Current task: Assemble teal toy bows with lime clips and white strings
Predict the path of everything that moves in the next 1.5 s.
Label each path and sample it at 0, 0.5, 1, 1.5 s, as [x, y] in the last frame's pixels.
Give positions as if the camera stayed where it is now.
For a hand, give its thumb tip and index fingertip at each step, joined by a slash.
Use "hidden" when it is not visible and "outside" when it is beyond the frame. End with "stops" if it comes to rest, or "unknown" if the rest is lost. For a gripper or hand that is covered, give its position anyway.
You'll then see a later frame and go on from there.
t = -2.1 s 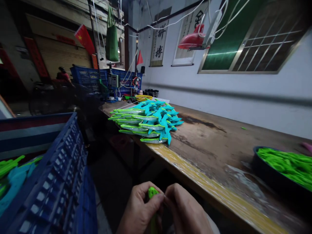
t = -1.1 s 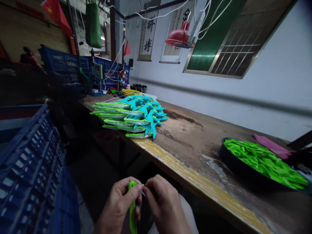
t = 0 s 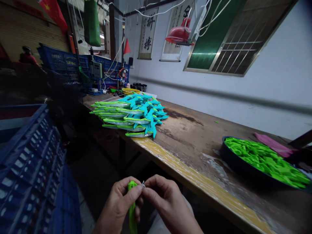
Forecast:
left hand: [142, 184]/[142, 193] [143, 184]/[138, 195] [144, 184]/[142, 191] [139, 184]/[136, 196]
right hand: [142, 187]/[143, 193] [149, 188]/[146, 199] [147, 187]/[146, 193] [146, 188]/[140, 196]

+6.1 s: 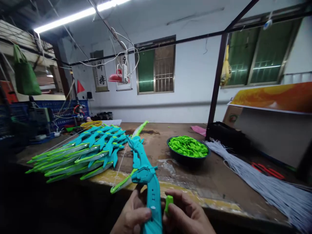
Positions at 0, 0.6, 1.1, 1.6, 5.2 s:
teal and lime toy bow: [148, 179] [130, 197] [127, 189] [129, 194] [117, 180]
lime plastic clip: [169, 204] [145, 207] [140, 193] [130, 195] hidden
left hand: [151, 211]/[157, 185] [129, 202]/[129, 191] [124, 193]/[130, 185] [131, 199]/[137, 183] [114, 170]/[119, 168]
right hand: [168, 201]/[164, 194] [145, 203]/[146, 199] [141, 195]/[135, 189] [133, 191]/[131, 196] [178, 142]/[179, 142]

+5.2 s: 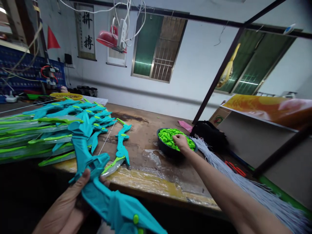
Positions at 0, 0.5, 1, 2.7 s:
teal and lime toy bow: [93, 175] [119, 203] [113, 216] [119, 206]
lime plastic clip: hidden [138, 189] [119, 224] [123, 210]
left hand: [89, 164]/[97, 159] [113, 203]/[120, 191] [115, 227]/[116, 198] [123, 197]/[120, 187]
right hand: [170, 134]/[170, 135] [138, 190]/[144, 181] [128, 218]/[124, 219] [201, 173]/[203, 175]

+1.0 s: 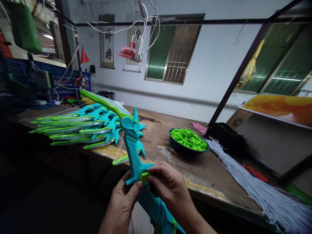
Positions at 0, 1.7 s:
left hand: [141, 179]/[139, 168] [143, 170]/[140, 168]
right hand: [149, 175]/[147, 175] [211, 169]/[214, 171]

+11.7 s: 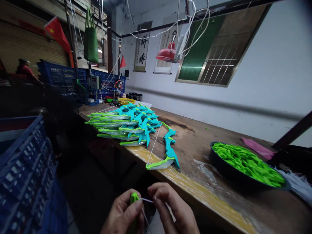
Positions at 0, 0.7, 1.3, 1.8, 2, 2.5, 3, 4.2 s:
teal and lime toy bow: [135, 207] [138, 208] [135, 206] [134, 210] [134, 210] [135, 211] [136, 221] [135, 224]
white string: [146, 201] [151, 229] [149, 229] [149, 233] [147, 230] [149, 233] outside outside
left hand: [142, 199]/[139, 209] [145, 203]/[144, 215] [142, 203]/[139, 214] [141, 205]/[140, 215] [141, 206]/[139, 216] [142, 208]/[140, 217] [143, 206]/[140, 218] [141, 209]/[138, 220]
right hand: [155, 201]/[154, 208] [143, 205]/[149, 213] [148, 209]/[146, 221] [150, 209]/[143, 212] [149, 210]/[143, 216] [149, 214]/[147, 223] [149, 207]/[149, 218] [149, 213]/[145, 222]

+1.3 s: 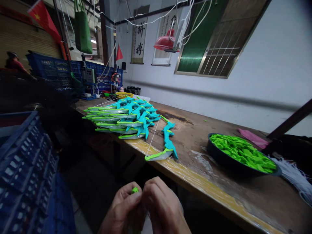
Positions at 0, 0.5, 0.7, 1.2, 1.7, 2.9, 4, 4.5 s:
teal and lime toy bow: [135, 194] [134, 197] [134, 198] [134, 198] [136, 207] [134, 210] [134, 212] [135, 213]
white string: [148, 213] [148, 217] [145, 214] [147, 217] [150, 218] [146, 220] [148, 222] [144, 203]
left hand: [141, 191]/[138, 201] [140, 193]/[139, 202] [140, 194]/[138, 203] [141, 195]/[139, 204] stops
right hand: [147, 196]/[145, 206] [148, 196]/[142, 199] [147, 197]/[142, 202] [147, 200]/[146, 208] [148, 194]/[147, 204] [147, 200]/[143, 207] [148, 194]/[146, 203] [150, 204]/[146, 209]

